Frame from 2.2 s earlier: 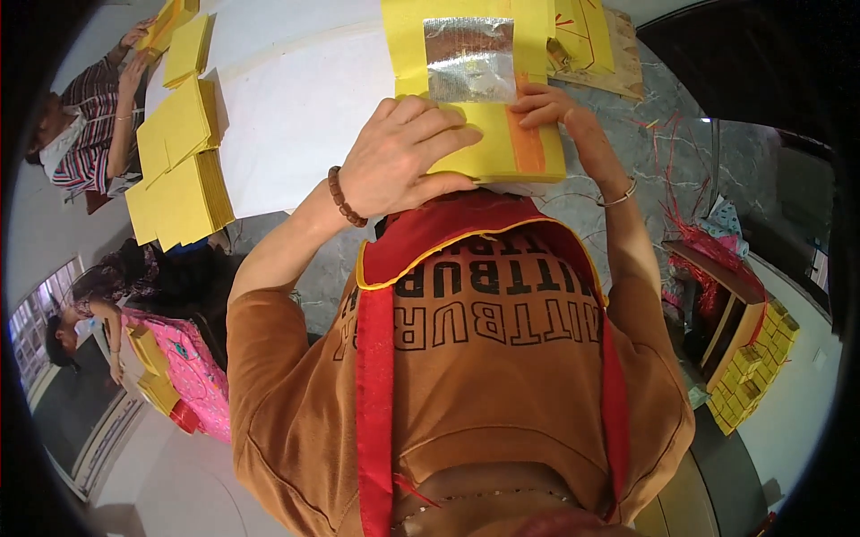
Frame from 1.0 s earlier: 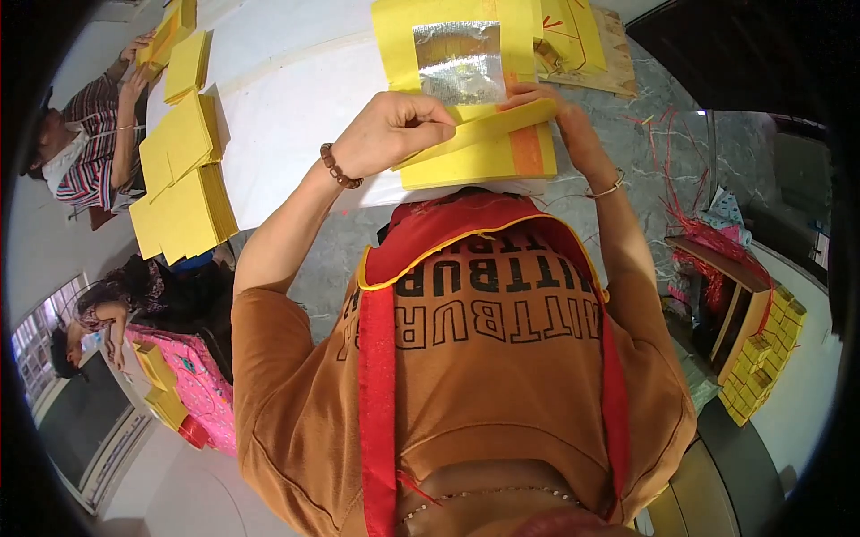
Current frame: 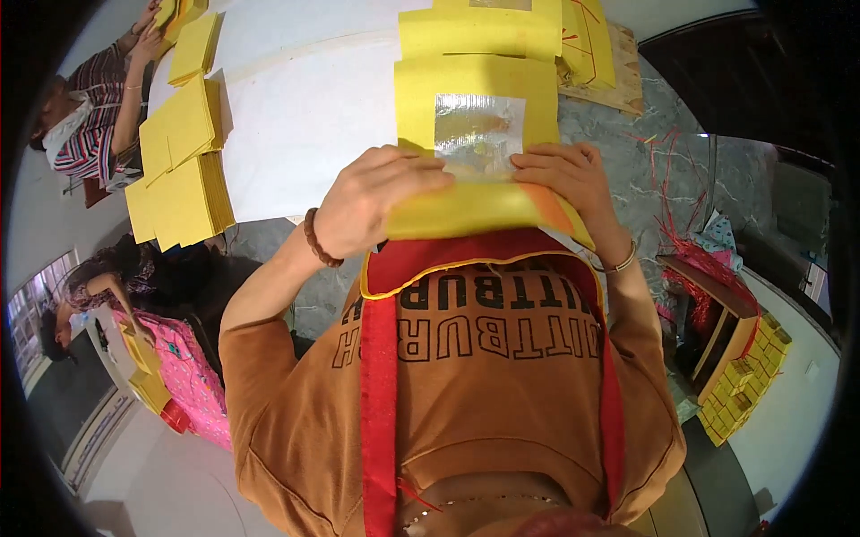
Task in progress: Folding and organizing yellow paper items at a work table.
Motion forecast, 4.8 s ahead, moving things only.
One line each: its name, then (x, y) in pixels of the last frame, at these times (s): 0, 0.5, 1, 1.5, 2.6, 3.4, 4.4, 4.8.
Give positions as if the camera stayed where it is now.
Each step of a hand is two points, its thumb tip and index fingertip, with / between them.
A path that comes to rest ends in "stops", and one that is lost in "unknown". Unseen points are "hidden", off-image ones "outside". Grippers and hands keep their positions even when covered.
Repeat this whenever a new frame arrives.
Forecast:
bunch of yellow joss paper sheets: (478, 148) (486, 109) (478, 112) (483, 109) (473, 114) (338, 128) stops
left hand: (426, 202)/(446, 177) (433, 111)/(423, 115) (432, 114)/(404, 71) (454, 117)/(461, 59) (484, 168)/(503, 120) (344, 151)/(347, 126) (372, 145)/(367, 106) (429, 162)/(430, 118)
right hand: (530, 201)/(521, 173) (534, 136)/(531, 111) (523, 139)/(528, 107) (522, 135)/(528, 105) (530, 190)/(525, 143) (576, 123)/(557, 109) (543, 127)/(536, 109) (531, 128)/(522, 113)

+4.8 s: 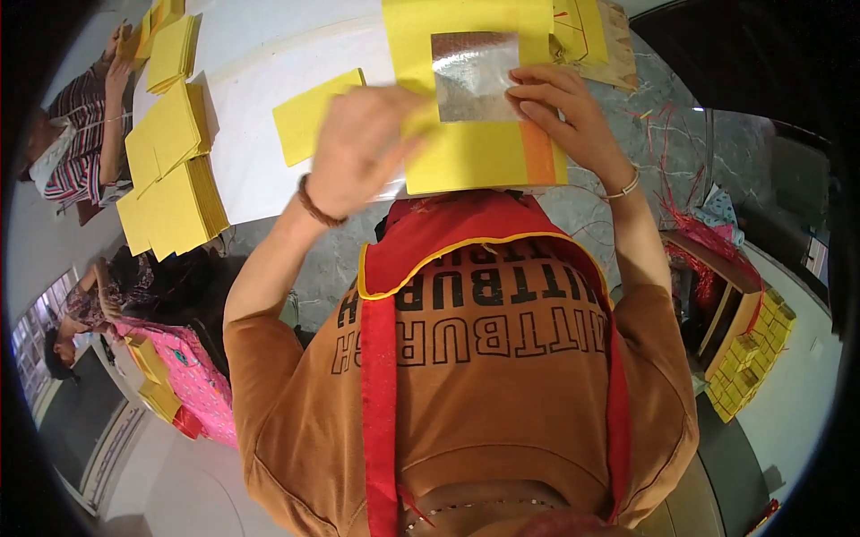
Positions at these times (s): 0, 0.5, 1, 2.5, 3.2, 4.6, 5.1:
bunch of yellow joss paper sheets: (476, 81) (477, 85) (478, 78) (491, 118) (490, 119) (477, 121) (478, 117)
left hand: (424, 149)/(422, 103) (477, 173)/(480, 149) (472, 148)/(469, 145) (423, 142)/(417, 145) (427, 138)/(426, 138) (495, 166)/(511, 114) (478, 152)/(498, 109)
right hand: (529, 108)/(519, 93) (551, 102)/(525, 113) (541, 104)/(524, 113) (545, 156)/(535, 138) (537, 146)/(542, 107) (515, 190)/(517, 143) (589, 137)/(567, 87)

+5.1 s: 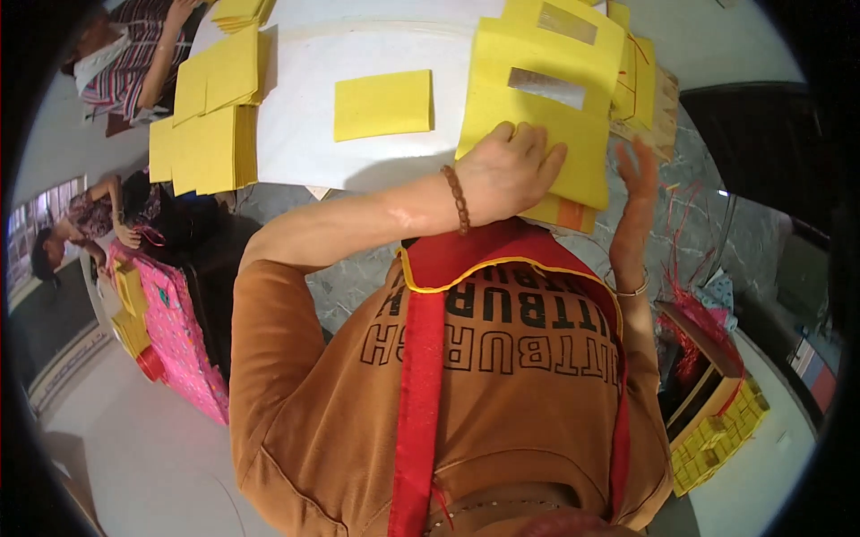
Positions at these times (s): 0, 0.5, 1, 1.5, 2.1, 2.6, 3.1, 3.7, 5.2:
bunch of yellow joss paper sheets: (535, 148) (380, 101) (384, 102) (383, 109) (386, 112) (381, 102) stops
bunch of yellow joss paper sheets: hidden (538, 121) (538, 121) (538, 121) (538, 121) (538, 121) (541, 122) (541, 117) (548, 150)
left hand: (525, 180)/(553, 146) (377, 123)/(389, 93) (383, 127)/(400, 95) (383, 137)/(399, 103) (405, 146)/(417, 120) (424, 115)/(431, 95) (507, 196)/(515, 183) (502, 170)/(500, 172) (494, 148)/(475, 145)
right hand: (627, 193)/(618, 144) (603, 200)/(586, 150) (596, 198)/(572, 164) (593, 196)/(572, 164) (598, 194)/(574, 163) (575, 187)/(571, 162) (623, 171)/(577, 166) (622, 169)/(576, 167) (567, 197)/(566, 181)

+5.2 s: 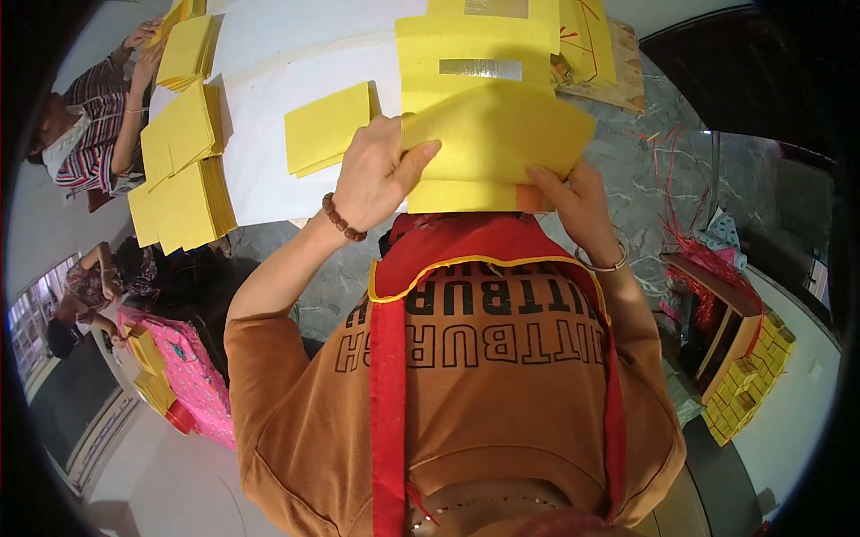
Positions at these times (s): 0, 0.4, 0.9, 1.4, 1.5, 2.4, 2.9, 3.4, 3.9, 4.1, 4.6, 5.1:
bunch of yellow joss paper sheets: (494, 134) (481, 127) (480, 127) (475, 127) (477, 128) (482, 125) (320, 127) (333, 126) (338, 128) (336, 129) (338, 124) (320, 108)
left hand: (436, 147)/(420, 148) (429, 130)/(411, 101) (430, 127)/(404, 83) (481, 210)/(512, 152) (484, 210)/(514, 150) (479, 160)/(501, 118) (319, 143)/(323, 116) (337, 149)/(342, 120) (357, 157)/(360, 131) (355, 156)/(361, 132) (317, 142)/(282, 154) (297, 126)/(289, 106)
right hand: (527, 176)/(525, 160) (529, 162)/(539, 116) (530, 156)/(539, 117) (525, 155)/(533, 116) (526, 153)/(534, 114) (595, 154)/(553, 133) (459, 296)/(407, 264) (390, 222)/(387, 190) (377, 191)/(389, 150) (367, 190)/(370, 145) unknown

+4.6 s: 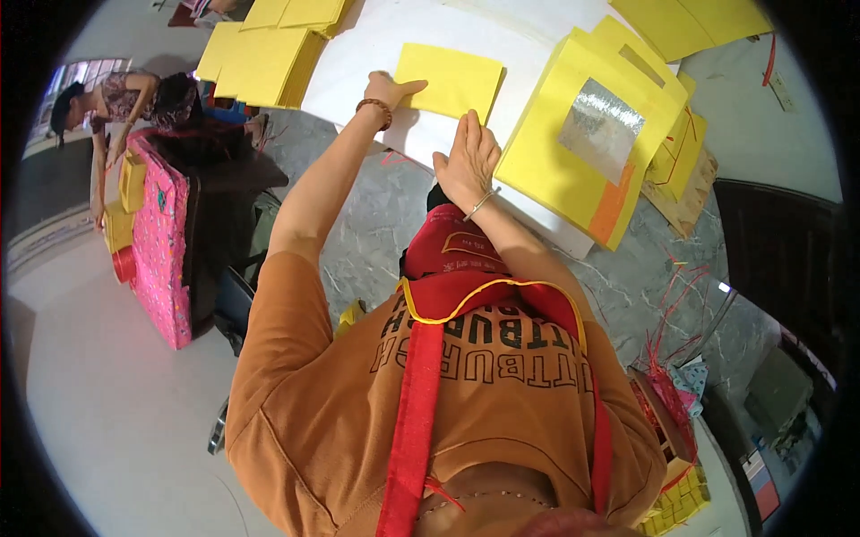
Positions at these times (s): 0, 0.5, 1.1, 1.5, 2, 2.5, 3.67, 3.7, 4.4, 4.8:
bunch of yellow joss paper sheets: (449, 82) (447, 52) (449, 46) (459, 40) (454, 37) (454, 35) (456, 40) (457, 40) (470, 28) (473, 23)
left hand: (423, 84)/(381, 76) (420, 57)/(423, 38) (428, 49)/(434, 32) (447, 41)/(431, 22) (459, 28)/(462, 3) (466, 61)/(488, 47) (450, 76)/(473, 43) (450, 76)/(473, 43) (462, 62)/(481, 30) (466, 55)/(479, 18)

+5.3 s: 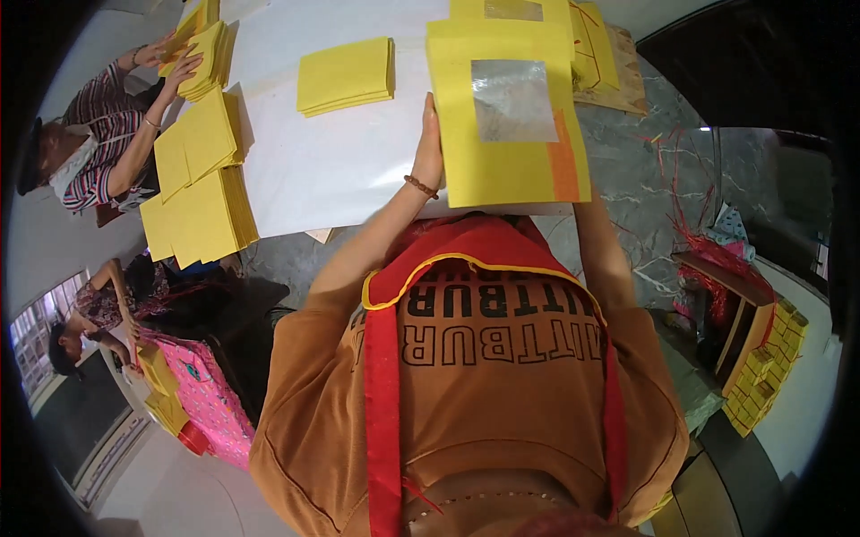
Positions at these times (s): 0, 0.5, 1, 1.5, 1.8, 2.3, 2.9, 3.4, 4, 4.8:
bunch of yellow joss paper sheets: (511, 107) (491, 106) (491, 103) (493, 99) (492, 98) (492, 100) (497, 115) (508, 144) (495, 129) (494, 126)
left hand: (445, 127)/(429, 101) (391, 102)/(401, 89) (488, 196)/(500, 166) (491, 165)/(490, 161) (487, 157)/(483, 157) (485, 151)/(484, 159) (442, 156)/(475, 141) (449, 146)/(443, 133) (444, 139)/(431, 95) (446, 126)/(414, 79)
right hand: (567, 116)/(553, 100) (573, 107)/(556, 87) (558, 136)/(539, 138) (558, 133)/(538, 140) (560, 130)/(538, 140) (565, 130)/(540, 135) (559, 157)/(551, 141) (546, 184)/(541, 160) (540, 160)/(547, 116) (542, 139)/(548, 108)

